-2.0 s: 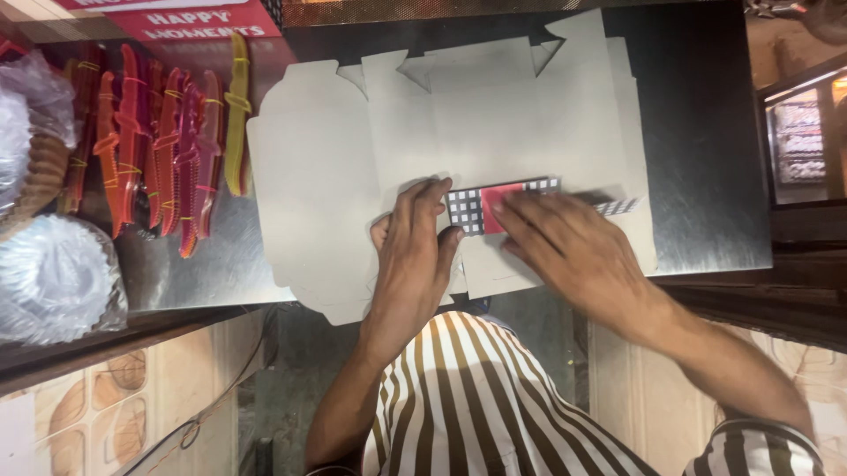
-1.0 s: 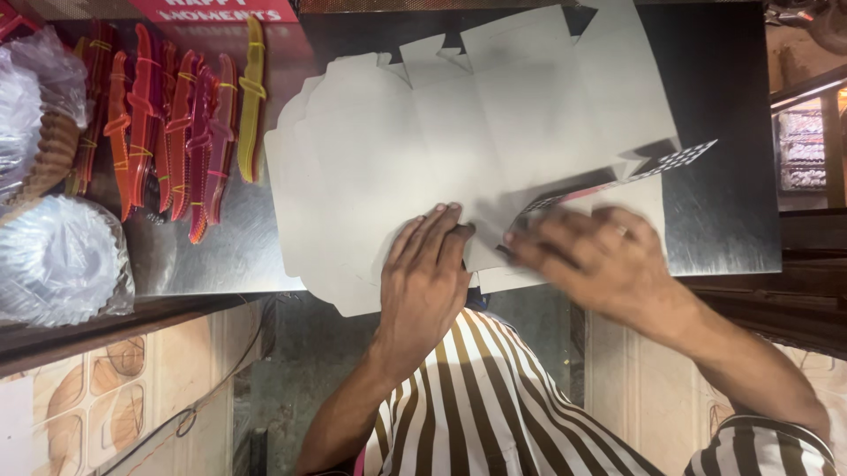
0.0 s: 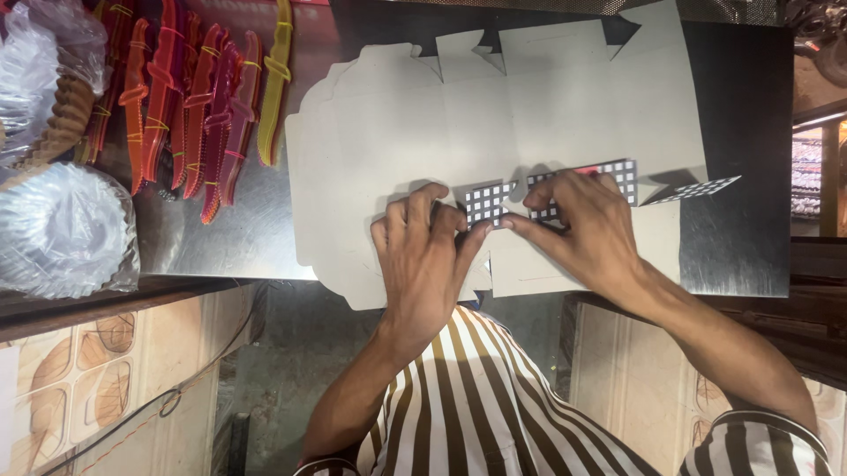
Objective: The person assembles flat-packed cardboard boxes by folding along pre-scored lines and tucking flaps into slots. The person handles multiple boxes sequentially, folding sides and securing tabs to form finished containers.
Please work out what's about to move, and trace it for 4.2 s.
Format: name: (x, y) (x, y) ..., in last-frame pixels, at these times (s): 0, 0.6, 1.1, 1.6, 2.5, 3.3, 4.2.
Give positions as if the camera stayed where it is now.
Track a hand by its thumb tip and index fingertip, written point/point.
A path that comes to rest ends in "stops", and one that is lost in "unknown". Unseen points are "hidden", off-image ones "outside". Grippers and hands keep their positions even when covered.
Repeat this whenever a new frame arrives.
flat cardboard box blank with red and checkered print: (516, 155) (516, 157) (521, 155) (542, 159) (574, 152) stops
left hand: (488, 232)/(458, 224) (488, 231)/(460, 213) (476, 230)/(464, 215) (518, 267)/(510, 232) (455, 269)/(461, 235) (463, 263)/(437, 235) (464, 239)/(426, 222)
right hand: (510, 231)/(532, 212) (508, 270)/(516, 226) (521, 262)/(531, 224) (556, 239)/(565, 226) (591, 243)/(619, 222) (514, 254)/(526, 225) (475, 238)/(536, 139)

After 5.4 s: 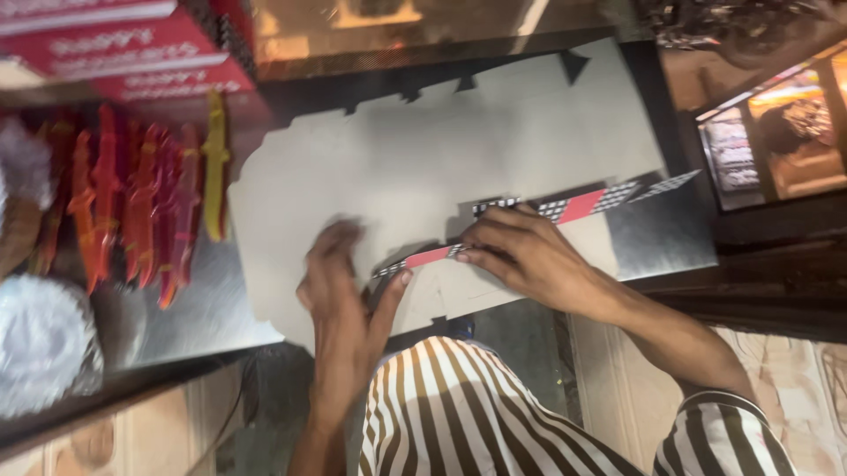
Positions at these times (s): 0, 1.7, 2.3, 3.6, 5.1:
flat cardboard box blank with red and checkered print: (495, 175) (425, 227) (413, 222) (403, 222) (413, 217)
left hand: (404, 277)/(353, 236) (523, 106)/(516, 39) (496, 277)/(478, 257) (495, 263)/(471, 252) (481, 282)/(466, 240)
right hand: (465, 263)/(466, 245) (551, 252)/(521, 229) (518, 276)/(518, 252) (522, 257)/(525, 188) (548, 226)/(549, 211)

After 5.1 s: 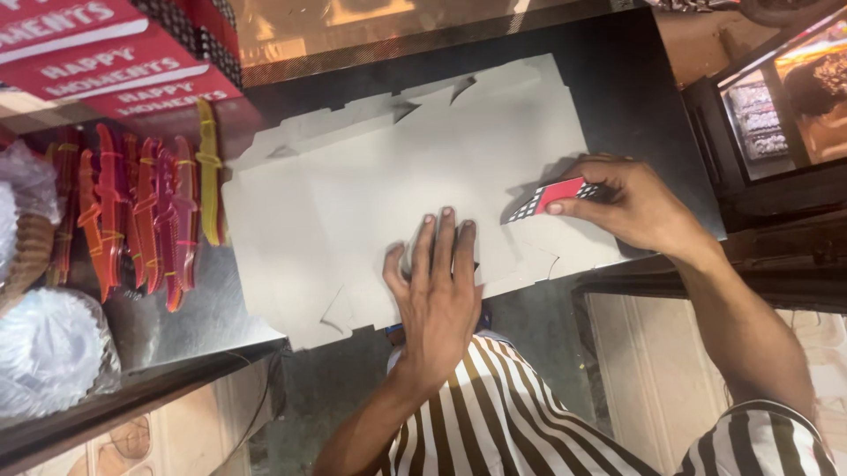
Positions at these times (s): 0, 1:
right hand: (551, 213)/(553, 196) (503, 281)/(491, 228)

